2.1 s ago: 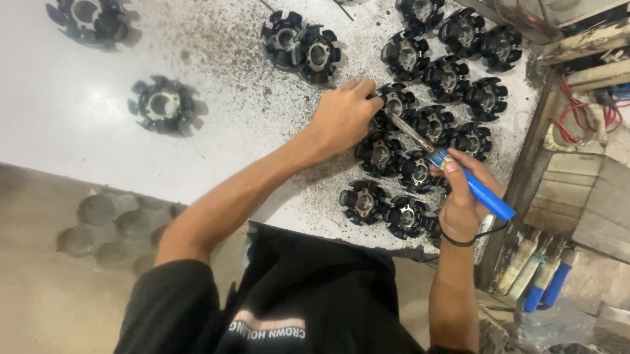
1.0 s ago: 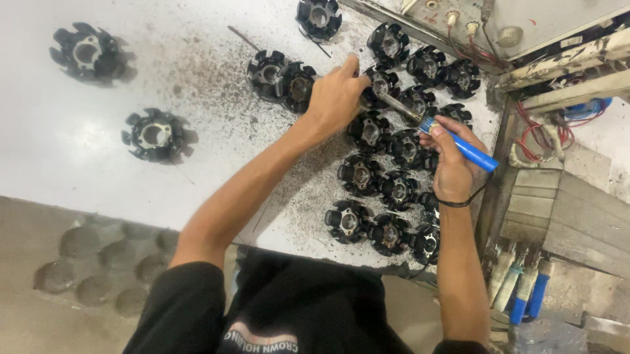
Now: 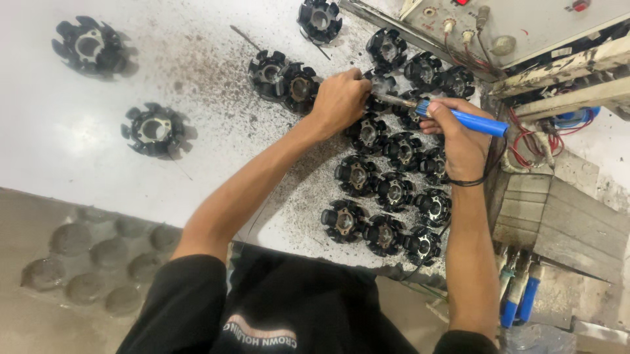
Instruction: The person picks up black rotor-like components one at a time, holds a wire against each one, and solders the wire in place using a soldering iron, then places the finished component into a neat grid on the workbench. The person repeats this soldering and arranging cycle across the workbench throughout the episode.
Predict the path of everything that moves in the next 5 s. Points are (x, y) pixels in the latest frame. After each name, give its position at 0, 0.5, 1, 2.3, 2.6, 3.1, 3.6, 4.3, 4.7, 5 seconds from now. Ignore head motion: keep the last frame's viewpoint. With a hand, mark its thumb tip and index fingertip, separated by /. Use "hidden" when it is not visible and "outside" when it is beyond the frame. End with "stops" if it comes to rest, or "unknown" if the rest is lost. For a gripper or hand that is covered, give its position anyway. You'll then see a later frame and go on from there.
blue-handled soldering iron: (448, 113) (461, 116) (447, 89) (441, 132) (438, 130) (456, 199) (501, 228) (496, 242) (491, 241) (482, 236)
thin solder wire: (367, 90) (371, 69) (375, 47) (363, 86) (365, 89) (389, 204) (432, 228) (433, 246) (431, 248) (425, 247)
black rotor component: (319, 20) (319, 20) (319, 20) (319, 20) (319, 20) (319, 20) (319, 20) (327, 27) (338, 44) (344, 30)
left hand: (365, 94)/(365, 91) (426, 30)/(421, 30) (364, 56)/(370, 50) (354, 92)/(358, 90) (356, 99)/(360, 94) (400, 164)/(410, 152) (328, 106)/(316, 52) (330, 47)/(320, 31) (342, 61)/(332, 29) (347, 59)/outside
right hand: (435, 105)/(433, 101) (453, 105)/(452, 99) (440, 81)/(439, 74) (435, 122)/(434, 114) (429, 121)/(429, 114) (452, 200)/(456, 182) (476, 221)/(502, 217) (472, 242)/(500, 237) (466, 240)/(496, 235) (459, 239)/(488, 231)

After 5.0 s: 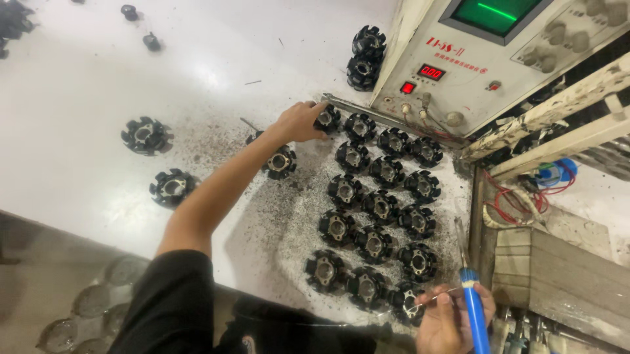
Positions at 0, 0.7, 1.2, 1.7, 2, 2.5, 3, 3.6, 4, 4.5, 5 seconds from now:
blue-handled soldering iron: (471, 293) (456, 294) (444, 293) (441, 293) (434, 289) (415, 279) (378, 250) (372, 245) (368, 270) (391, 291) (375, 290)
thin solder wire: (413, 307) (400, 307) (393, 308) (386, 306) (380, 308) (363, 301) (331, 282) (322, 281) (318, 303) (337, 320) (326, 315)
black rotor component: (279, 161) (303, 161) (315, 148) stops
black rotor component: (256, 141) (256, 141) (256, 141) (256, 141) (256, 141) (275, 164) (309, 187) stops
black rotor component: (172, 188) (172, 188) (172, 188) (172, 188) (172, 188) (172, 188) (172, 188) (170, 187) (288, 227) (296, 219) (296, 219)
black rotor component: (144, 135) (144, 135) (144, 135) (144, 135) (144, 135) (144, 135) (144, 135) (144, 135) (144, 135) (144, 135) (224, 213)
left hand: (332, 139)/(328, 100) (295, 173)/(318, 147) (309, 158)/(321, 140) (329, 129)/(327, 119) (320, 173)/(320, 136) (277, 184)/(279, 168) (317, 215)/(315, 194) (217, 198)/(192, 189) (276, 251)/(287, 226) (240, 189)/(229, 157) (231, 243)/(227, 220)
right hand: (447, 296)/(477, 288) (432, 296)/(464, 283) (418, 295)/(446, 279) (414, 296)/(442, 281) (407, 296)/(435, 279) (389, 288)/(415, 268) (355, 266)/(378, 241) (347, 263)/(368, 242) (346, 290)/(366, 263) (365, 310)/(389, 288) (351, 308)/(375, 283)

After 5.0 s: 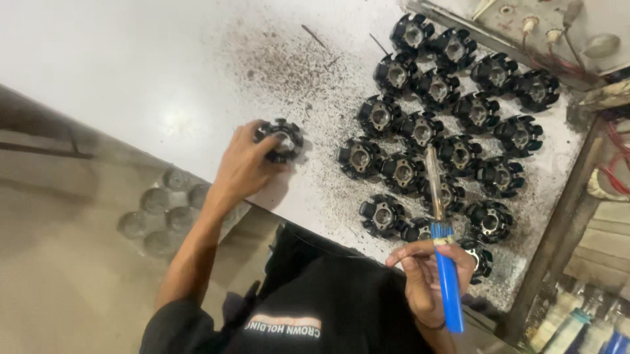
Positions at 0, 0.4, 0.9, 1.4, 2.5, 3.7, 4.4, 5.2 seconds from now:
blue-handled soldering iron: (443, 248) (457, 258) (446, 252) (410, 286) (434, 261) (446, 212) (445, 175) (438, 158)
thin solder wire: (382, 263) (388, 264) (361, 232) (324, 203) (303, 208) (327, 163) (375, 108) (366, 112)
black rotor component: (280, 141) (341, 202) stops
left hand: (283, 172)/(281, 147) (325, 227)/(345, 203) (354, 229)/(363, 224) (310, 211)/(320, 201) (306, 207)/(300, 198) (318, 158)/(325, 158) (362, 109)/(375, 104) (347, 114)/(366, 109)
right hand: (409, 260)/(445, 242) (418, 266)/(458, 252) (431, 286)/(443, 243) (400, 287)/(409, 264) (421, 255)/(427, 233) (438, 207)/(442, 188) (435, 169)/(440, 155) (426, 152)/(429, 140)

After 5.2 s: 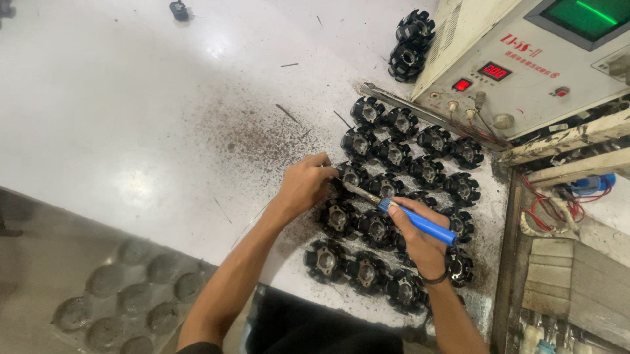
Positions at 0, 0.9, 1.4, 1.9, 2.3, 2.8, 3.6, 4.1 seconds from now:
blue-handled soldering iron: (404, 213) (425, 194) (413, 176) (415, 155) (412, 154) (428, 145) (421, 135) (419, 130)
thin solder wire: (337, 176) (346, 128) (346, 145) (349, 142) (350, 144) (372, 58) (359, 115) (361, 116)
left hand: (319, 178)/(336, 173) (331, 138)/(339, 135) (334, 153)/(344, 145) (343, 149)/(348, 144) (347, 145)/(350, 143) (361, 71)/(363, 73) (354, 119)/(357, 116) (357, 123)/(360, 119)
right hand: (393, 209)/(394, 199) (417, 192)/(416, 182) (405, 176)/(405, 165) (402, 152)/(400, 146) (401, 151)/(400, 146) (419, 143)/(419, 134) (410, 132)/(412, 125) (408, 127)/(411, 122)

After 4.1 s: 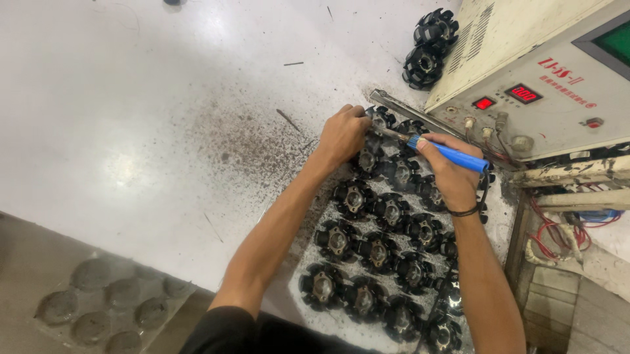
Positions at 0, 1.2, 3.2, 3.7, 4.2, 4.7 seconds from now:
blue-handled soldering iron: (433, 149) outside outside stops
left hand: (363, 129)/(367, 125) (311, 113)/(313, 109) (309, 119)/(311, 119) (310, 117)/(310, 117) (303, 120)/(312, 117) (330, 310)/(334, 312)
right hand: (421, 143)/(423, 137) outside unknown

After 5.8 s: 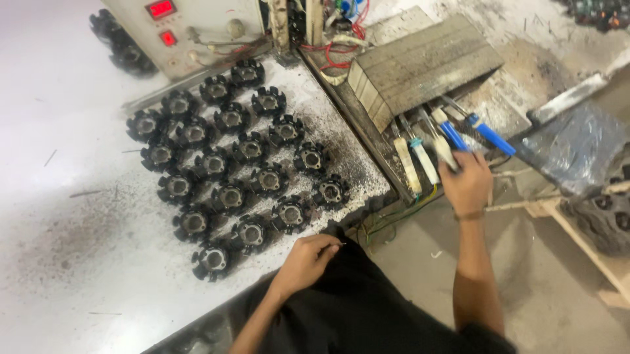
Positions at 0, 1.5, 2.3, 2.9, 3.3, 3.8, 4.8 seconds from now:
cream-and-blue soldering iron: (444, 150) (295, 235) (291, 235) (291, 235) (289, 236) (280, 194) (254, 196)
thin solder wire: (341, 244) (204, 260) (207, 255) (203, 261) (201, 259) (161, 265) (183, 221)
left hand: (336, 248)/(339, 243) (204, 270)/(204, 263) (206, 270)/(209, 266) (207, 273)/(204, 263) (204, 269)/(203, 263) (159, 274)/(158, 270) (183, 232)/(187, 223)
right hand: (443, 162)/(454, 156) (290, 237)/(281, 227) (285, 240)/(276, 231) (286, 239)/(276, 230) (284, 238)/(275, 230) (270, 201)/(260, 192) (243, 198)/(237, 193)

